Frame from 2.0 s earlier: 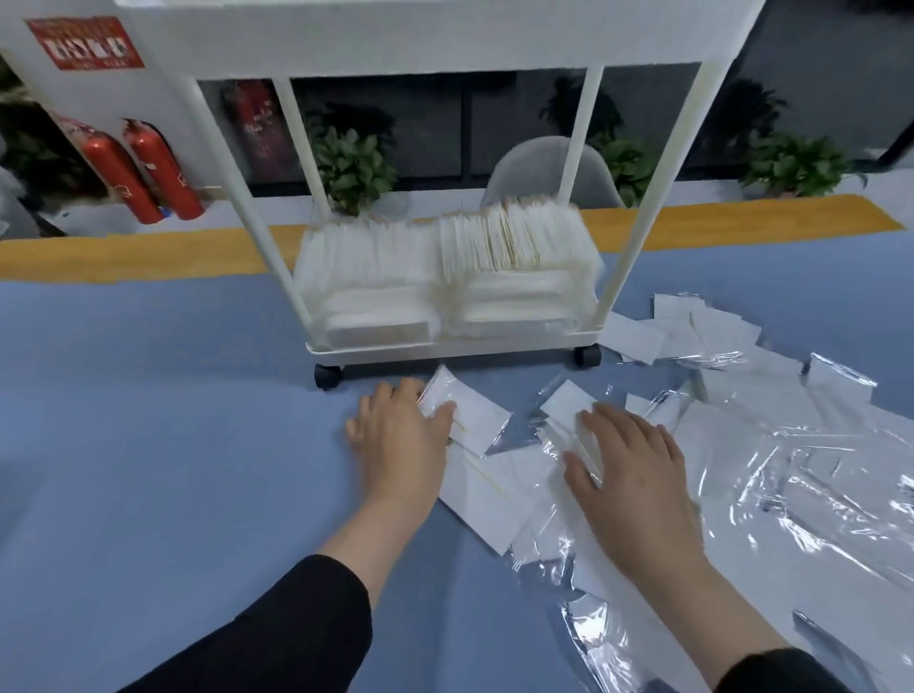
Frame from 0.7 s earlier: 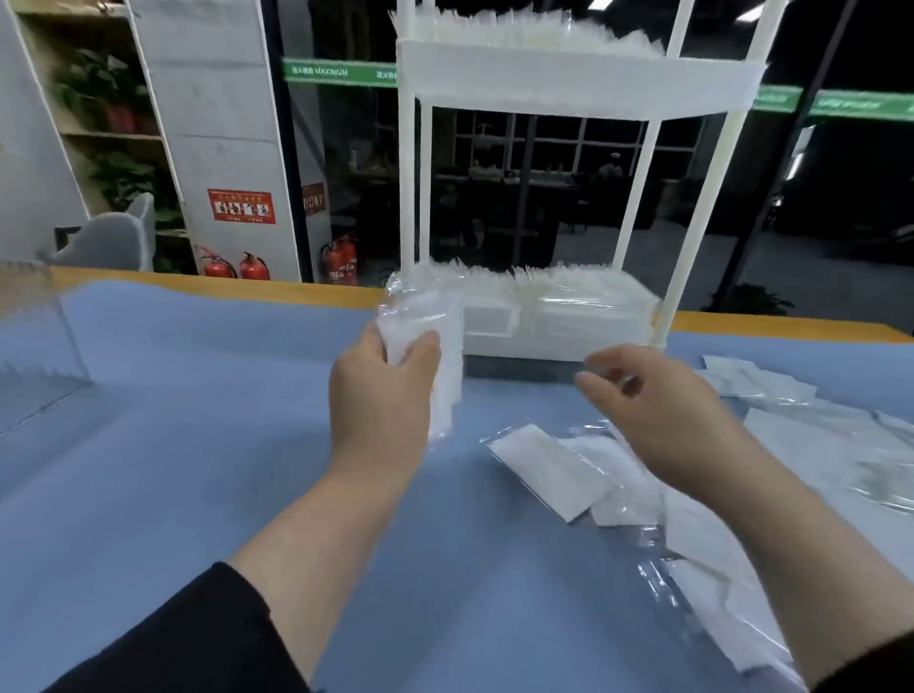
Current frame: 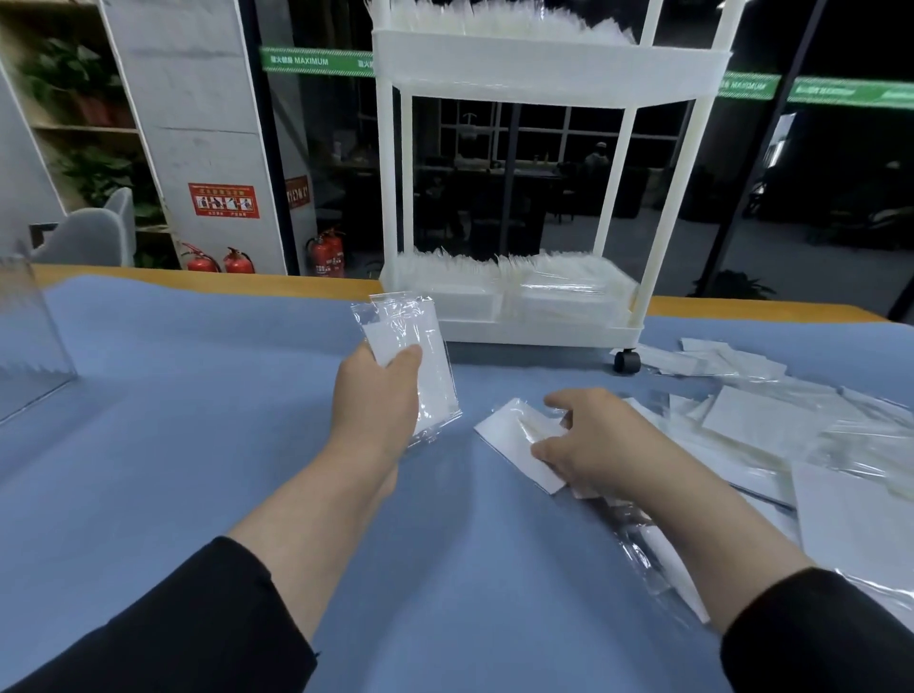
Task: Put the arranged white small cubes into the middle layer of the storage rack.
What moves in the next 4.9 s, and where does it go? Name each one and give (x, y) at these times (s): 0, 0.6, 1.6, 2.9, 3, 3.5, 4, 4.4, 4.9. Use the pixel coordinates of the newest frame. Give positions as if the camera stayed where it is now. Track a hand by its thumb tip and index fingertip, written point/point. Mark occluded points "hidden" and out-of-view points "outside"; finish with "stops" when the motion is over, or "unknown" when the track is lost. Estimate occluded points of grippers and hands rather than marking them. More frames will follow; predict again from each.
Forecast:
stack of white wrapped packets: (411, 364) (460, 360) (553, 373) (489, 354) (475, 392) (497, 445) (481, 386) (527, 391) (514, 408)
left hand: (411, 343)/(422, 346) (463, 334)/(465, 346) (561, 379)/(573, 367) (352, 276)/(385, 293) (347, 272)/(408, 294) (460, 363)/(471, 370) (489, 358)/(501, 365) (546, 409)/(545, 415) (525, 425)/(551, 433)
right hand: (535, 442)/(538, 410) (564, 328)/(570, 350) (790, 401)/(798, 419) (500, 373)/(496, 358) (491, 405)/(480, 381) (494, 447)/(493, 397) (498, 398)/(508, 358) (700, 406)/(700, 391) (854, 567)/(834, 466)

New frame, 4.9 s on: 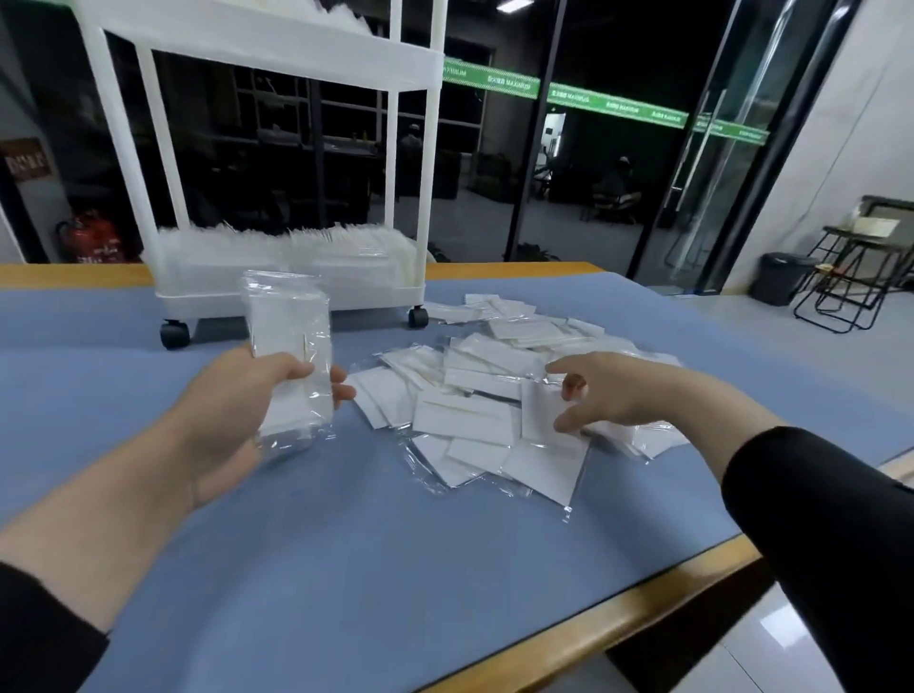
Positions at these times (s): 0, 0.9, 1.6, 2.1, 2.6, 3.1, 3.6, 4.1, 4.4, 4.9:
stack of white wrapped packets: (290, 360) (332, 363) (298, 343) (276, 352) (295, 362) (303, 399) (312, 421) (351, 357) (316, 371) (355, 384)
left hand: (301, 373)/(330, 378) (346, 332)/(366, 352) (294, 372)/(307, 356) (293, 356)/(297, 345) (308, 337)/(322, 333) (211, 276)/(269, 319) (267, 315)/(296, 360) (299, 312)/(322, 337) (327, 344)/(329, 338) (357, 405)/(365, 387)
right hand: (551, 429)/(546, 368) (384, 318)/(383, 272) (429, 436)/(443, 369) (463, 319)/(453, 332) (338, 328)/(348, 321) (322, 405)/(303, 357) (323, 427)/(315, 368) (354, 361)/(368, 330) (456, 378)/(466, 368) (547, 458)/(555, 424)

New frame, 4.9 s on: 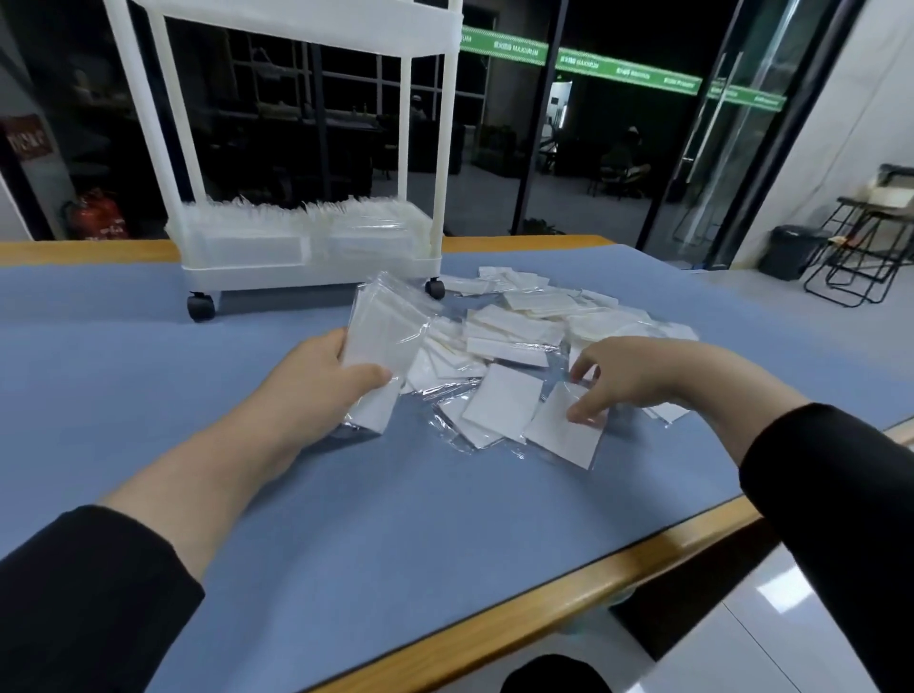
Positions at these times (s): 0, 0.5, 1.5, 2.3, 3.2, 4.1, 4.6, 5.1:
stack of white wrapped packets: (383, 350) (366, 338) (371, 335) (314, 366) (453, 356) (509, 354) (397, 329) (270, 356)
left hand: (386, 370)/(392, 353) (370, 354)/(380, 339) (353, 297)/(375, 308) (267, 243)/(305, 299) (438, 366)/(435, 344) (493, 354)/(493, 333) (373, 328)/(368, 304) (250, 374)/(204, 304)
right hand: (567, 421)/(573, 389) (498, 394)/(507, 370) (392, 315)/(385, 263) (324, 374)/(294, 328) (479, 351)/(476, 301) (667, 343)/(660, 354) (536, 274)/(531, 261) (299, 306)/(289, 336)

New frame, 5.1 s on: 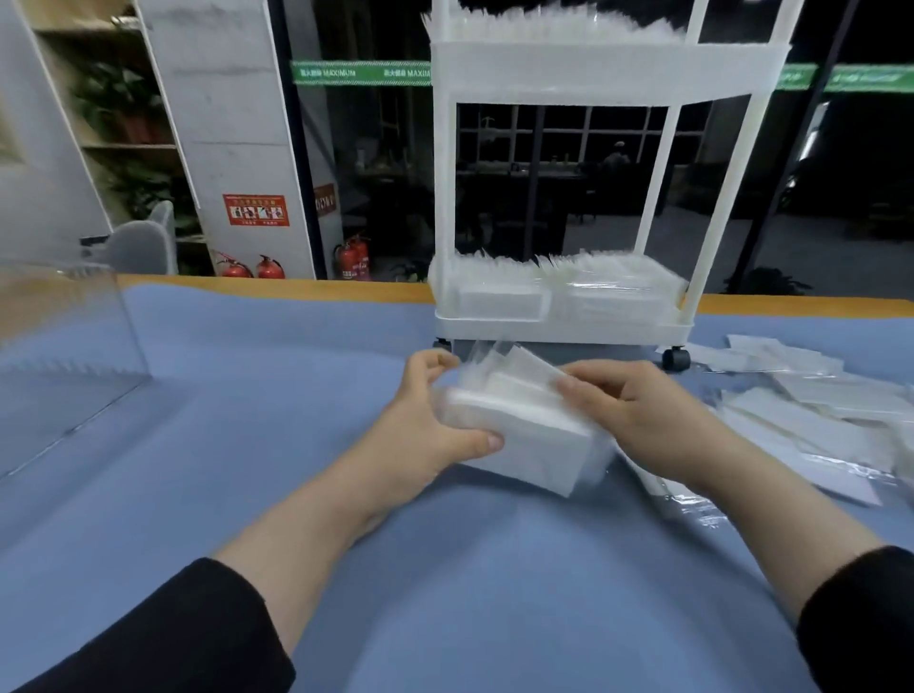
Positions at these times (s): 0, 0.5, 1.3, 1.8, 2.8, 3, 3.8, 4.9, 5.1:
stack of white wrapped packets: (521, 426) (513, 431) (520, 410) (681, 306) outside outside (676, 75) (670, 99) (670, 99)
left hand: (499, 440)/(468, 363) (500, 354)/(498, 363) (513, 440)/(497, 370) (658, 316)/(681, 256) outside outside outside/(663, 4) outside outside
right hand: (558, 377)/(544, 408) (525, 448)/(525, 374) (569, 433)/(548, 393) (750, 300)/(774, 281) outside outside (730, 4)/(730, 31) outside (885, 8)/outside

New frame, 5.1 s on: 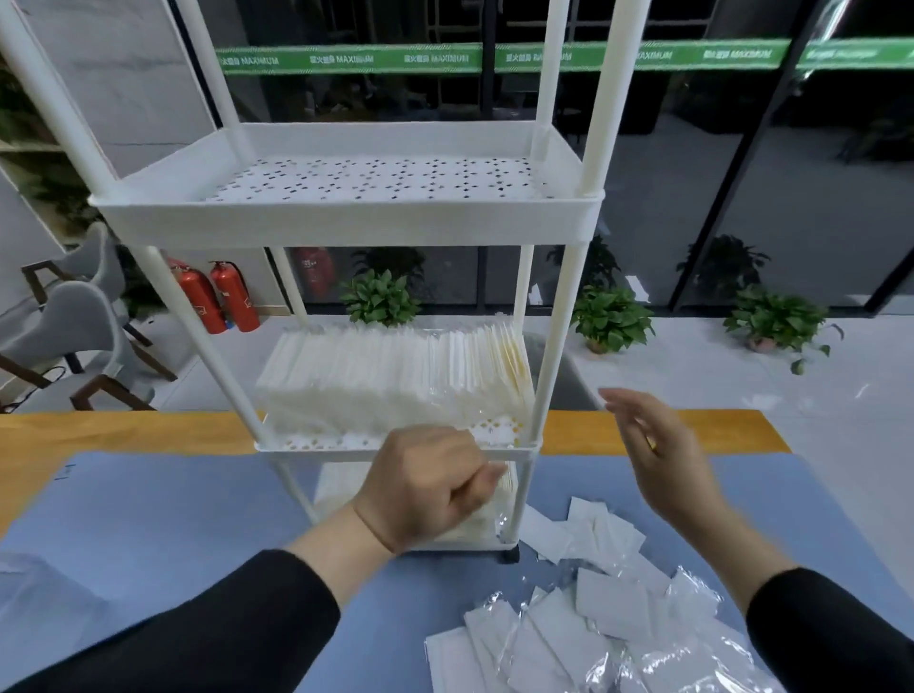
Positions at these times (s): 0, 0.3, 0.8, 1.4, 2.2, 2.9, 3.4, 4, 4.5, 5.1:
stack of white wrapped packets: (478, 650) (478, 650) outside outside (521, 689) (438, 672) outside outside outside outside
left hand: (494, 441)/(460, 479) (546, 619)/(507, 641) (481, 672)/(441, 648) (480, 670)/(436, 664) (541, 644)/(535, 641) (457, 584)/(461, 576) (370, 658)/(392, 607) (419, 628)/(433, 632) (393, 615)/(410, 623) (435, 673)/(432, 618)
right hand: (620, 414)/(599, 394) (671, 651)/(668, 623) outside outside/(587, 673) (623, 619)/(611, 602) (482, 617)/(493, 591) (461, 688)/(454, 688) outside/(447, 667) (458, 682)/(456, 665) (481, 662)/(478, 653)

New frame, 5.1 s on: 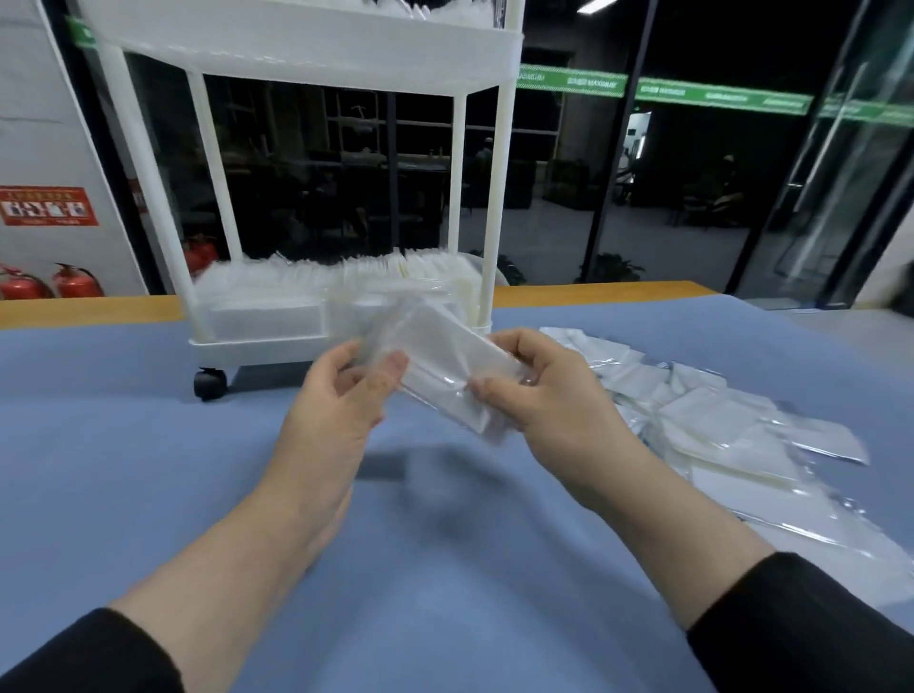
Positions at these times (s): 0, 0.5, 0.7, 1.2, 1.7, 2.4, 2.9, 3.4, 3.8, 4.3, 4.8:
stack of white wrapped packets: (440, 364) (437, 414) (451, 410) (431, 403) (404, 396) (438, 402) (410, 342) (434, 445) (430, 453) (452, 458) (429, 400)
left hand: (407, 347)/(389, 343) (455, 415)/(448, 388) (468, 437)/(465, 405) (463, 427)/(453, 385) (426, 382)/(438, 373) (452, 384)/(469, 375) (451, 355)/(450, 350) (388, 339)/(408, 408) (370, 382)/(393, 378) (411, 367)/(432, 389) (430, 363)/(423, 350)
right hand: (475, 385)/(469, 360) (609, 382)/(613, 341) (699, 479)/(702, 394) (769, 330)/(774, 354) (473, 380)/(463, 366) (493, 352)/(471, 327) (448, 391)/(445, 351) (455, 451)/(458, 381) (441, 464)/(448, 395) (459, 467)/(447, 435) (548, 423)/(557, 393)

